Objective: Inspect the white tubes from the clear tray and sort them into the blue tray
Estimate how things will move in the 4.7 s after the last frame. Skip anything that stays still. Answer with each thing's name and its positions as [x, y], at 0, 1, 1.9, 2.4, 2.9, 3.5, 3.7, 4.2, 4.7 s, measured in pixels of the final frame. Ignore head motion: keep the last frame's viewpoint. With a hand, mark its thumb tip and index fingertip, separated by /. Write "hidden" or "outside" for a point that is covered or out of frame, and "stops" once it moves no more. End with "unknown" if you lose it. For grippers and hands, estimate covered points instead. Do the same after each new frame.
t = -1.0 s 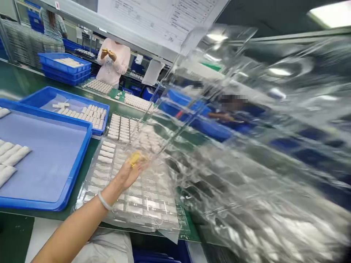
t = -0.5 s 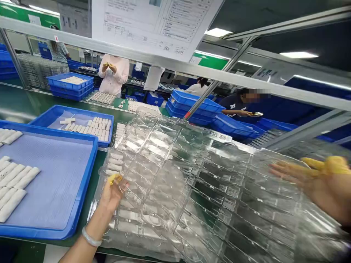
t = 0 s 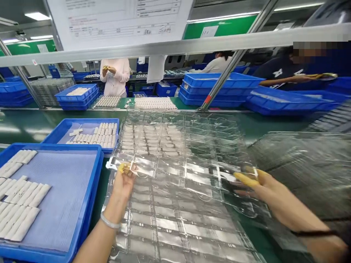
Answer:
clear plastic tray: [184, 159] [156, 140] stops
white tube: hidden hidden [38, 191] [39, 188] [88, 209] [113, 231] [112, 230] [113, 227] [110, 231]
white tube: hidden hidden [45, 192] [46, 189] [100, 214] [128, 230] stops
left hand: [123, 163]/[125, 164] [126, 152]/[122, 150] [42, 194]/[37, 195] [43, 196]/[42, 191] [100, 209]/[100, 208] [114, 237]/[117, 217] [114, 234]/[117, 215] [114, 233]/[118, 213] [110, 217]/[116, 215]

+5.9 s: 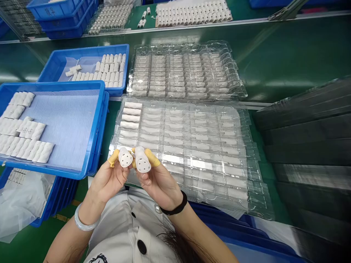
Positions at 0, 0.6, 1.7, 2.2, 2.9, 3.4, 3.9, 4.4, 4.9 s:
white tube: [125, 157] [124, 157] [54, 151] [66, 147] [60, 135] [67, 133] [95, 150] [105, 160] [106, 162]
white tube: [142, 161] [139, 160] [121, 84] [98, 66] [93, 67] hidden hidden hidden hidden
left hand: [117, 152]/[125, 150] [120, 149]/[130, 149] [44, 138]/[59, 131] [60, 140]/[69, 137] [49, 128]/[61, 129] [57, 130]/[62, 121] [85, 150]/[87, 133] [95, 157]/[98, 141] [99, 162]/[96, 144]
right hand: [145, 148]/[135, 151] [144, 149]/[137, 149] [118, 84]/[119, 78] [93, 66]/[96, 66] [92, 64]/[93, 62] [72, 129]/[77, 138] [107, 156]/[103, 150] [111, 173]/[113, 161] [113, 176]/[120, 158]

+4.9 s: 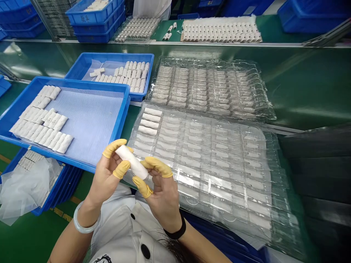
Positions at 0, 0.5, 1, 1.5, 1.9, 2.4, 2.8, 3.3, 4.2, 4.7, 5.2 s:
white tube: [132, 162] [133, 159] [133, 161] [132, 160] [136, 162] [147, 136] stops
white tube: hidden hidden hidden hidden [62, 139] [62, 139] [67, 142] [67, 132] [123, 168] stops
white tube: hidden hidden hidden hidden [67, 141] [67, 141] [72, 142] [73, 134] [137, 168] stops
left hand: [128, 161]/[125, 143] [127, 160]/[125, 141] [124, 163]/[125, 147] [126, 162]/[124, 144] [131, 166]/[132, 147] [70, 140]/[70, 132] [75, 145]/[68, 143] [78, 140]/[75, 132] [130, 172]/[130, 154] stops
right hand: [135, 177]/[146, 161] [141, 174]/[148, 158] [147, 164]/[139, 160] [141, 172]/[149, 154] [137, 170]/[136, 156] [149, 139]/[148, 133] [146, 146]/[145, 134] [141, 154]/[137, 145] [134, 168]/[134, 158] [134, 169]/[136, 157] [136, 169]/[137, 158]

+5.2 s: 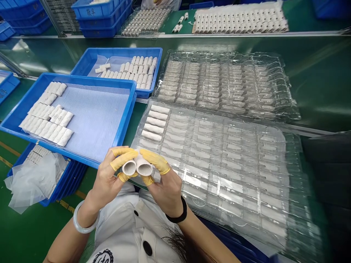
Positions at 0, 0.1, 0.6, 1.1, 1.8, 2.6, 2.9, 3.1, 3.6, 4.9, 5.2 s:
white tube: [129, 168] [129, 167] [129, 166] [130, 163] [131, 159] [131, 159] [131, 159] [131, 159] [131, 163] [126, 162] [126, 160]
white tube: [144, 168] [144, 167] [144, 166] [151, 163] [151, 161] [150, 162] [150, 162] [150, 161] [160, 169] [150, 168] [151, 168]
left hand: [134, 171]/[138, 154] [135, 172]/[138, 153] [134, 172]/[137, 153] [120, 153]/[130, 154] [120, 153]/[132, 153] [121, 152]/[131, 152] [121, 152]/[133, 152] [121, 152]/[131, 152] [125, 146]/[137, 145] [120, 144]/[138, 150] [119, 146]/[134, 145]
right hand: [141, 167]/[143, 156] [141, 167]/[143, 156] [139, 168]/[140, 157] [147, 152]/[139, 154] [147, 151]/[142, 155] [147, 150]/[142, 155] [147, 150]/[142, 154] [147, 150]/[141, 154] [159, 164]/[151, 160] [160, 147]/[139, 147] [160, 150]/[143, 144]

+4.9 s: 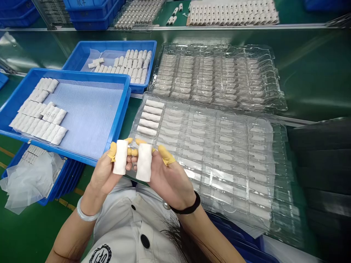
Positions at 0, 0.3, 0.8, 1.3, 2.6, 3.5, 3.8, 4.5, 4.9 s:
white tube: [121, 157] [121, 156] [124, 159] [125, 160] [130, 160] [137, 155] [144, 130] [142, 138] [145, 132]
white tube: [144, 162] [144, 161] [152, 164] [149, 163] [151, 163] [146, 170] [155, 138] [148, 143] [144, 146]
white tube: hidden hidden hidden hidden hidden hidden hidden [46, 130] [54, 133]
white tube: hidden hidden hidden hidden hidden hidden hidden [52, 132] [59, 134]
left hand: [115, 140]/[132, 145] [114, 142]/[128, 140] [119, 142]/[132, 143] [119, 143]/[136, 146] [123, 145]/[139, 147] [131, 155]/[133, 144] [131, 161]/[136, 153] [79, 144]/[84, 136] [60, 134]/[63, 129]
right hand: [155, 141]/[134, 141] [154, 144]/[138, 139] [152, 150]/[142, 148] [152, 148]/[141, 141] [161, 144]/[149, 144] [135, 155]/[136, 150] [147, 137]/[144, 127] [132, 141]/[128, 129] [146, 149]/[141, 141]

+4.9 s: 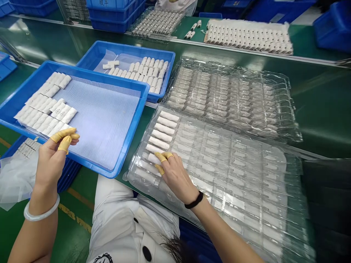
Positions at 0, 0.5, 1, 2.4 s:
white tube: [155, 159] [156, 151] stops
white tube: [63, 134] [64, 133] [70, 124] [168, 185]
white tube: [69, 136] [69, 135] [76, 126] [180, 193]
left hand: [71, 137]/[75, 131] [72, 137]/[64, 133] [80, 133]/[77, 129] [151, 182]/[165, 169]
right hand: [158, 163]/[153, 154] [156, 165]/[152, 154] [168, 170]/[161, 164] [159, 185]/[165, 171]

